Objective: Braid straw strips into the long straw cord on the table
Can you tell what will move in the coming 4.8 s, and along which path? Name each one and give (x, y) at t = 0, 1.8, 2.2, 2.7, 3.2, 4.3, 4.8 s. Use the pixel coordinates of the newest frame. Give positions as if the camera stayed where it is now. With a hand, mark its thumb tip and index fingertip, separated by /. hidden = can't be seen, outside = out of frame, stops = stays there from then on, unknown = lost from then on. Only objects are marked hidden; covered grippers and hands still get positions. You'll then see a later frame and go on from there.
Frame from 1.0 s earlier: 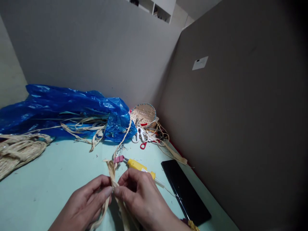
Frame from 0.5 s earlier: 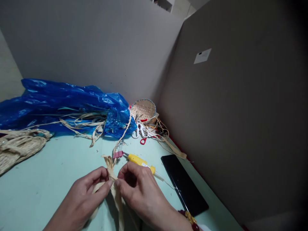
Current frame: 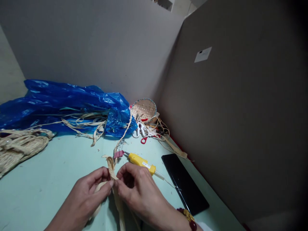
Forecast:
braided straw cord: (113, 167) (116, 164) (113, 168) (117, 166) (116, 165) (119, 166) (119, 166)
loose straw strip: hidden (109, 112) (137, 157) (146, 187) (132, 170) (120, 183) (118, 191)
left hand: (120, 181)/(113, 184) (117, 179)/(118, 177) (115, 175)/(113, 175) (118, 178)/(117, 178) (118, 180)/(116, 171) (121, 181)/(119, 173) (121, 180)/(119, 172)
right hand: (116, 183)/(118, 185) (107, 115)/(110, 116) (137, 147)/(132, 151) (126, 174)/(124, 169) (134, 173)/(129, 173) (122, 205)/(125, 205) (117, 203)/(120, 204)

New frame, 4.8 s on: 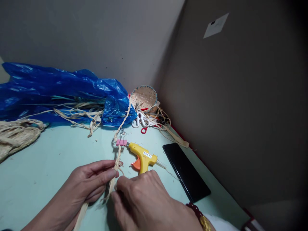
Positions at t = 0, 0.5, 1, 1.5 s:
loose straw strip: (117, 182) (114, 196) (113, 182) (112, 180)
left hand: (120, 172)/(118, 162) (121, 172)/(120, 164) (120, 173)/(119, 170) (121, 171)/(119, 168)
right hand: (116, 194)/(120, 194) (123, 169)/(123, 175) (115, 187)/(114, 193) (111, 195)/(111, 197)

